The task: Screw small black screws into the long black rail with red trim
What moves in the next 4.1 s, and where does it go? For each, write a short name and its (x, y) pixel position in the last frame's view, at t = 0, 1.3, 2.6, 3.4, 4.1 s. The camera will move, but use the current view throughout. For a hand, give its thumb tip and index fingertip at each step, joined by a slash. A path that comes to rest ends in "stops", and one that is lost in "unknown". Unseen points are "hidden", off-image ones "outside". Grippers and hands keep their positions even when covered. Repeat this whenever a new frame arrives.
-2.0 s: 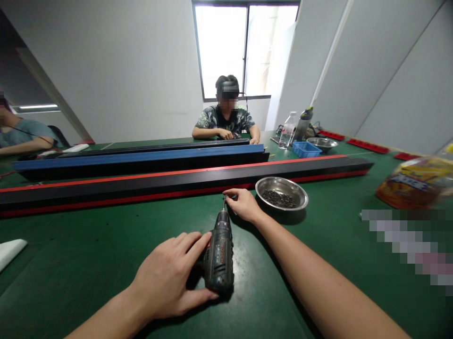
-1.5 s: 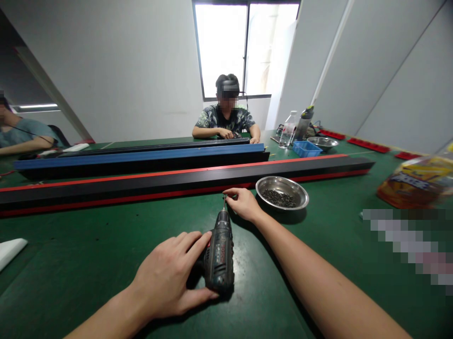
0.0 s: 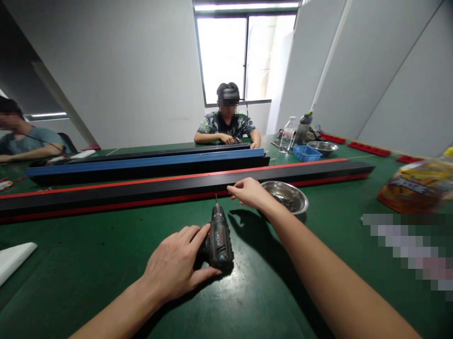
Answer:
black cordless drill: (220, 240) (219, 257) (221, 266) stops
left hand: (216, 267)/(211, 228) (214, 291)/(212, 241) (215, 307)/(214, 246) stops
right hand: (229, 188)/(231, 196) (272, 196)/(270, 195) (229, 197)/(229, 199) (231, 200)/(229, 203) (232, 200)/(230, 204)

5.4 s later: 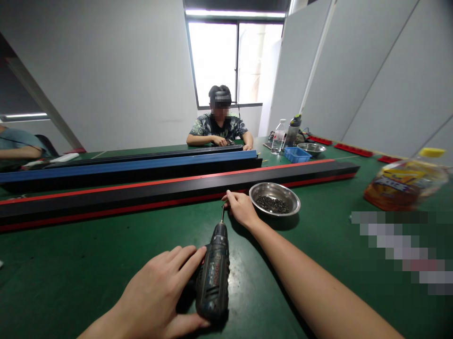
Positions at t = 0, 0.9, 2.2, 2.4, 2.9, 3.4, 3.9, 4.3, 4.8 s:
black cordless drill: (214, 273) (211, 246) (212, 260) (213, 260) (213, 263) (215, 268) stops
small black screw: (224, 206) (209, 199) hidden hidden hidden hidden hidden hidden hidden
left hand: (205, 320)/(207, 252) (208, 273)/(203, 233) (209, 295)/(204, 243) (208, 294)/(204, 244) (208, 300)/(206, 245) (210, 308)/(208, 249) stops
right hand: (226, 192)/(221, 204) (218, 200)/(220, 211) (274, 202)/(270, 199) (271, 198)/(269, 196) (232, 192)/(232, 194) (223, 201)/(219, 203) (223, 203)/(217, 204) stops

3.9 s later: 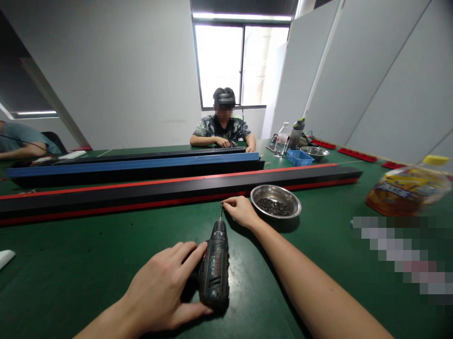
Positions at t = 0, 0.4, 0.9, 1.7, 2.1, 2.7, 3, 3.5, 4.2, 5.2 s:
black cordless drill: (216, 266) (215, 266) (215, 266) (213, 246) (213, 245) (213, 248) (212, 255) (213, 259) (216, 269) (216, 266)
small black screw: (222, 205) (222, 206) (222, 207) (211, 199) (211, 198) hidden hidden hidden hidden hidden
small black screw: hidden hidden hidden hidden hidden hidden hidden hidden (224, 196) (222, 206)
left hand: (210, 305)/(209, 247) (210, 305)/(209, 246) (211, 305)/(209, 246) (208, 274)/(204, 232) (208, 274)/(204, 233) (207, 275)/(204, 233) (206, 288)/(204, 239) (207, 291)/(205, 241) (208, 309)/(209, 249) (211, 306)/(209, 247)
right hand: (224, 204)/(219, 205) (225, 206)/(219, 202) (223, 206)/(218, 203) (222, 206)/(217, 204) (227, 209)/(227, 212) (264, 193)/(274, 203) (262, 202)/(268, 205) (266, 204)/(266, 204) (224, 193)/(223, 198) (223, 203)/(219, 207)

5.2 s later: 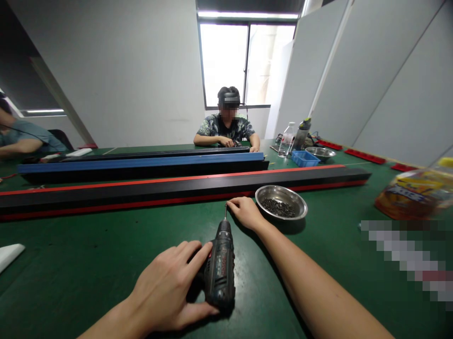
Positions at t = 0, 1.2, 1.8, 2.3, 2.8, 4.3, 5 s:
black cordless drill: (221, 266) (221, 266) (218, 246) (218, 246) (217, 247) (215, 263) (216, 262)
small black screw: (226, 205) (226, 205) (214, 196) (213, 196) hidden hidden hidden
left hand: (216, 307)/(214, 247) (217, 307)/(214, 249) (218, 277)/(211, 236) (215, 277)/(210, 237) (213, 274)/(209, 237) (210, 306)/(209, 254) (211, 305)/(210, 250)
right hand: (227, 202)/(223, 207) (229, 207)/(222, 203) (230, 204)/(224, 203) (236, 197)/(231, 198) (269, 201)/(270, 200) (218, 199)/(219, 202) (220, 196)/(218, 202)

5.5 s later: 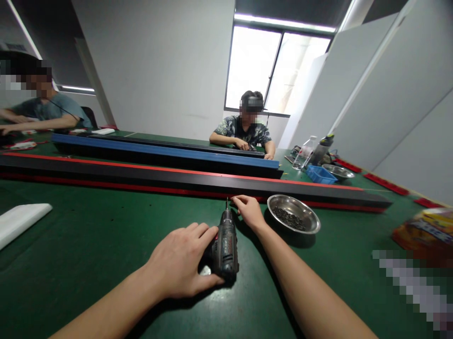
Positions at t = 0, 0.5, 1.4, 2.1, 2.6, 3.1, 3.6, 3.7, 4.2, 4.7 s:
left hand: (221, 278)/(220, 235) (218, 272)/(218, 230) (218, 282)/(220, 236) (218, 283)/(220, 236) (218, 292)/(222, 240) (218, 292)/(222, 239) (218, 293)/(221, 240) (218, 293)/(221, 239) (217, 293)/(222, 240) (221, 270)/(219, 229)
right hand: (233, 198)/(230, 200) (251, 186)/(258, 203) (283, 223)/(286, 220) (280, 211)/(286, 212) (234, 193)/(232, 199) (232, 197)/(229, 202) (232, 197)/(228, 203) (232, 196)/(228, 203) (233, 196)/(227, 201) (235, 204)/(229, 204)

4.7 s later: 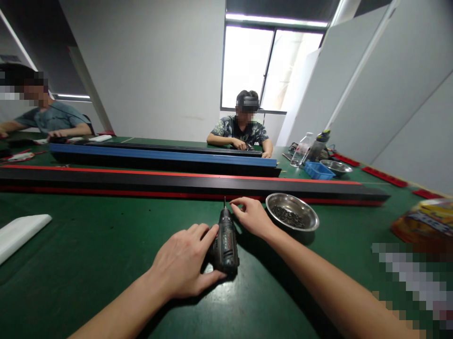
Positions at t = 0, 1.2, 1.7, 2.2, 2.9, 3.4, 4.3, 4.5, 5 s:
black cordless drill: (226, 243) (227, 253) stops
left hand: (223, 270)/(220, 230) (220, 288)/(222, 238) (219, 290)/(221, 239) stops
right hand: (234, 205)/(229, 205) (254, 197)/(252, 201) (233, 200)/(232, 202) (234, 200)/(233, 203) (236, 193)/(230, 200) (237, 192)/(231, 198) (235, 195)/(231, 200) (235, 195)/(231, 201) (233, 198)/(230, 202)

